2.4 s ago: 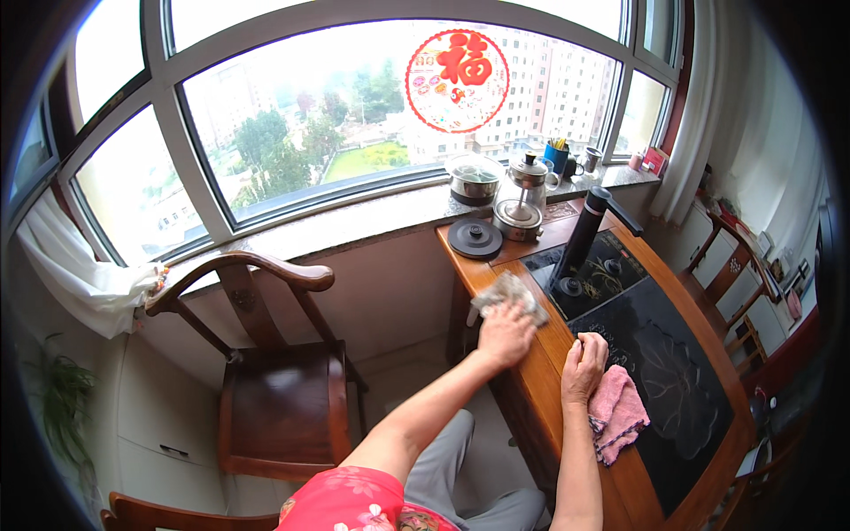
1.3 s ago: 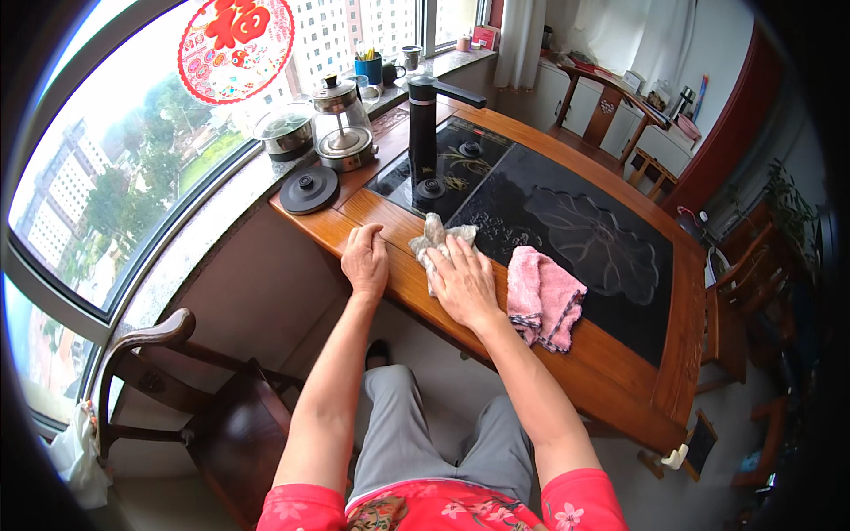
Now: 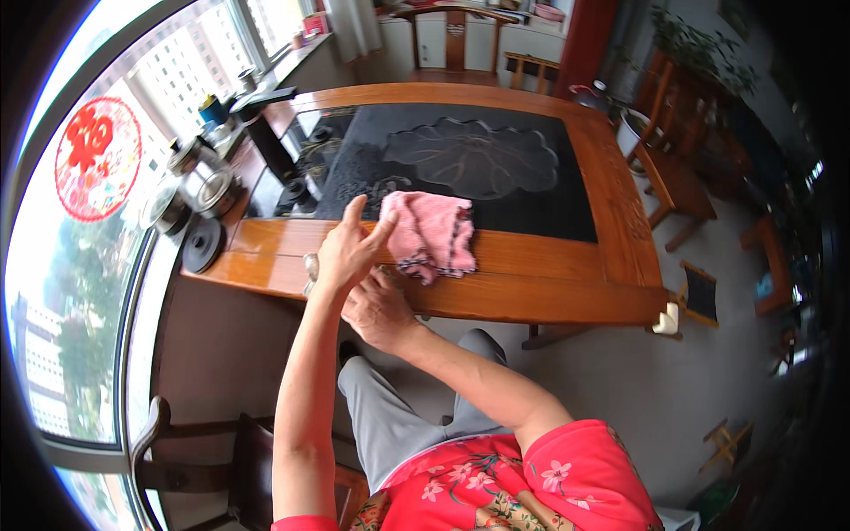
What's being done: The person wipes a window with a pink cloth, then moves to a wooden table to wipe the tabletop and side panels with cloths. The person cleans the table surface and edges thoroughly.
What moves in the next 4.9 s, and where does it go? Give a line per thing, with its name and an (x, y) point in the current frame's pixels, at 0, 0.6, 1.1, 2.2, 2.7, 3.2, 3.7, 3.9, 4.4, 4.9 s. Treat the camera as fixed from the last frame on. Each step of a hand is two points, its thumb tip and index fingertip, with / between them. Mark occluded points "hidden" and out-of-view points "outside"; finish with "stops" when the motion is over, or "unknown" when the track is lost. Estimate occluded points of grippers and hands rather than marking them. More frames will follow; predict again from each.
grey-white cleaning rag: (312, 269) (484, 272) (556, 269) (524, 219) (610, 254) (616, 257) (603, 301) (618, 344) (591, 337) (564, 347)
pink cloth with dark trim: (430, 234) (381, 193) (302, 236) (293, 238) stops
left hand: (388, 218)/(356, 202) (348, 182)/(352, 169) (278, 232)/(273, 220) (271, 236)/(267, 237) (272, 231)/(269, 231) (270, 224)/(264, 224) (269, 225)/(262, 224) (266, 226)/(260, 225) stops
right hand: (343, 309)/(333, 290) (483, 318)/(479, 288) (548, 311)/(552, 280) (514, 248)/(513, 225) (592, 280)/(600, 260) (597, 281)/(604, 262) (587, 328)/(595, 312) (607, 347)/(621, 339) (608, 318)/(622, 310) (572, 336)/(588, 332)

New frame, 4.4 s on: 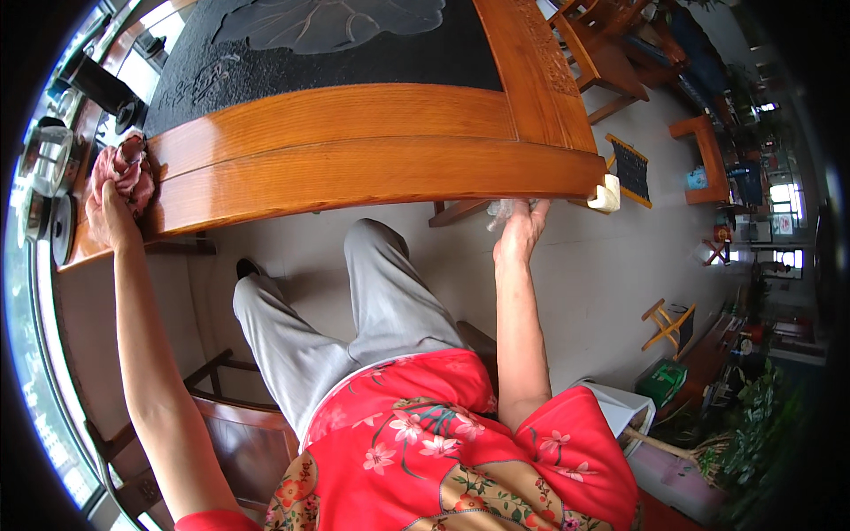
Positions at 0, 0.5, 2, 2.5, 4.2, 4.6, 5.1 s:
grey-white cleaning rag: (505, 211) (475, 221) hidden hidden hidden hidden hidden
pink cloth with dark trim: (124, 177) (121, 180) (137, 217) hidden (109, 196) (100, 209) (122, 193)
left hand: (108, 178)/(103, 181) (104, 182)/(102, 188) (108, 181)/(104, 163) (110, 181)/(108, 163) (114, 178)/(114, 169) (85, 220)/(85, 210) (102, 193)/(99, 187)
right hand: (525, 187)/(542, 177) (482, 208)/(501, 203) (421, 214)/(419, 217) (453, 221)/(449, 221) (476, 229)/(476, 227) (439, 196)/(440, 192) (424, 193)/(425, 190)

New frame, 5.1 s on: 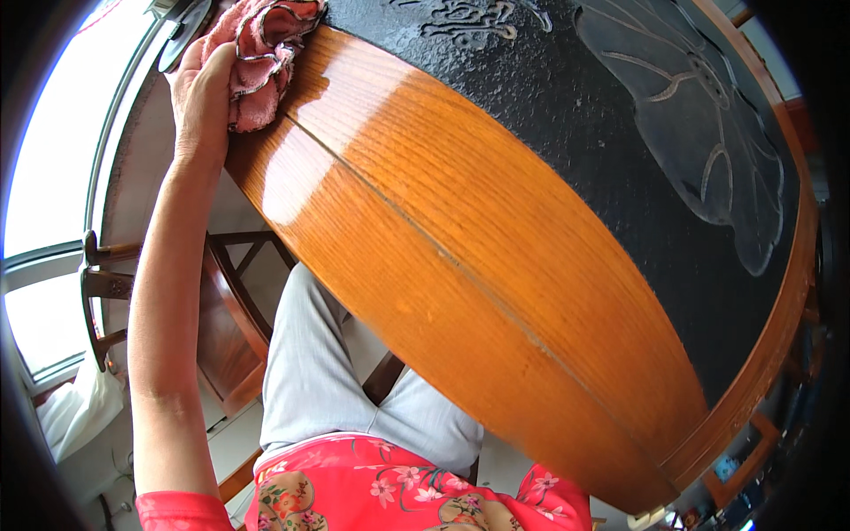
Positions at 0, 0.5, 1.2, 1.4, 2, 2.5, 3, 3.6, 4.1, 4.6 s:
grey-white cleaning rag: hidden hidden (531, 497) (662, 478) (511, 170) (693, 248) (696, 225) (643, 58) (665, 89) (582, 37)
pink cloth with dark trim: (263, 56) (258, 54) (292, 36) (306, 34) (318, 37) (321, 36) (320, 41) (311, 48) stops
left hand: (230, 42)/(239, 26) (229, 54)/(237, 39) (264, 32)/(268, 28) (281, 29)/(277, 26) (282, 25)/(285, 22) (285, 31)/(285, 29) (285, 30)/(286, 28) (281, 40)/(270, 31) stops
right hand: (568, 297)/(571, 293) (566, 322)/(572, 317) (536, 530)/(573, 496) (635, 497)/(672, 489) (465, 234)/(516, 163) (666, 302)/(696, 271) (664, 263)/(696, 219) (619, 85)/(623, 78) (643, 119)/(647, 106) (579, 82)/(572, 66)

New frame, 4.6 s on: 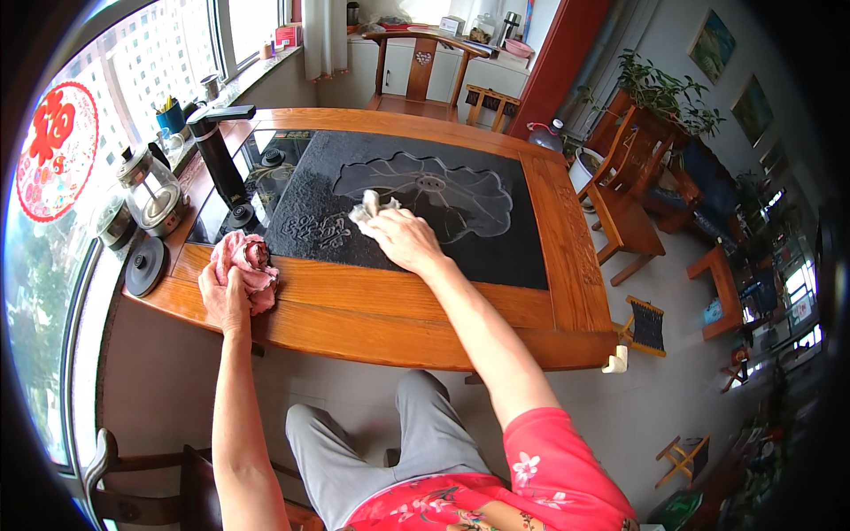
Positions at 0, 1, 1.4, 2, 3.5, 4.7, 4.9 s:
grey-white cleaning rag: (371, 211) (475, 218) (481, 221) (494, 218) (306, 304) (327, 330) (326, 330)
left hand: (232, 268)/(219, 262) (231, 267)/(220, 262) (234, 267)/(226, 265) (258, 257)/(243, 251) (249, 265)/(234, 249) (255, 320)/(242, 301) (215, 344)/(203, 334)
right hand: (379, 233)/(373, 227) (485, 229)/(477, 225) (487, 230)/(484, 227) (497, 234)/(493, 224) (318, 343)/(299, 332) (341, 350)/(319, 344) (343, 352)/(318, 345)

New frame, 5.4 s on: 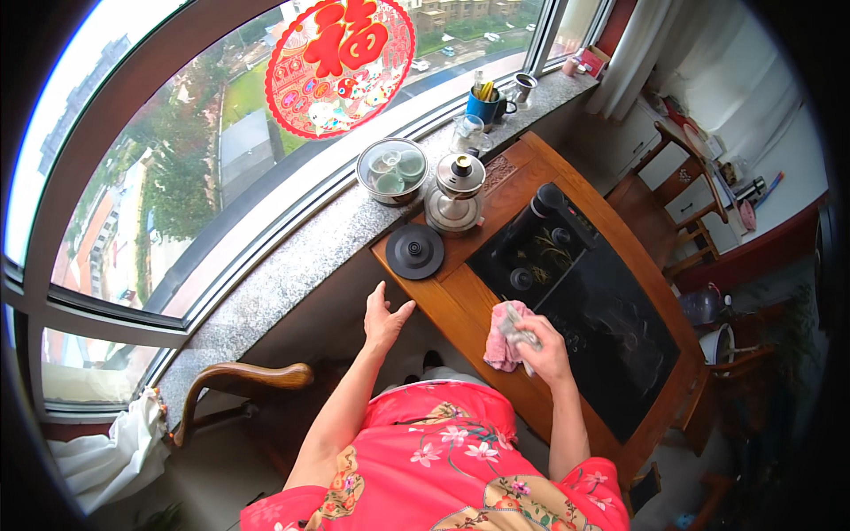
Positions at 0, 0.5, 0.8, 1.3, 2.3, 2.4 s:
grey-white cleaning rag: (519, 332) (449, 245) (442, 248) (430, 273) (378, 291) (378, 293)
left hand: (412, 304)/(381, 283) (413, 296)/(381, 247) (414, 295)/(390, 244) (411, 291)/(390, 242) (379, 288)/(375, 283) (377, 287)/(372, 281)
right hand: (522, 342)/(519, 327) (449, 260)/(448, 245) (439, 261)/(438, 250) (422, 287)/(423, 278) (402, 294)/(398, 277) (410, 290)/(405, 274)

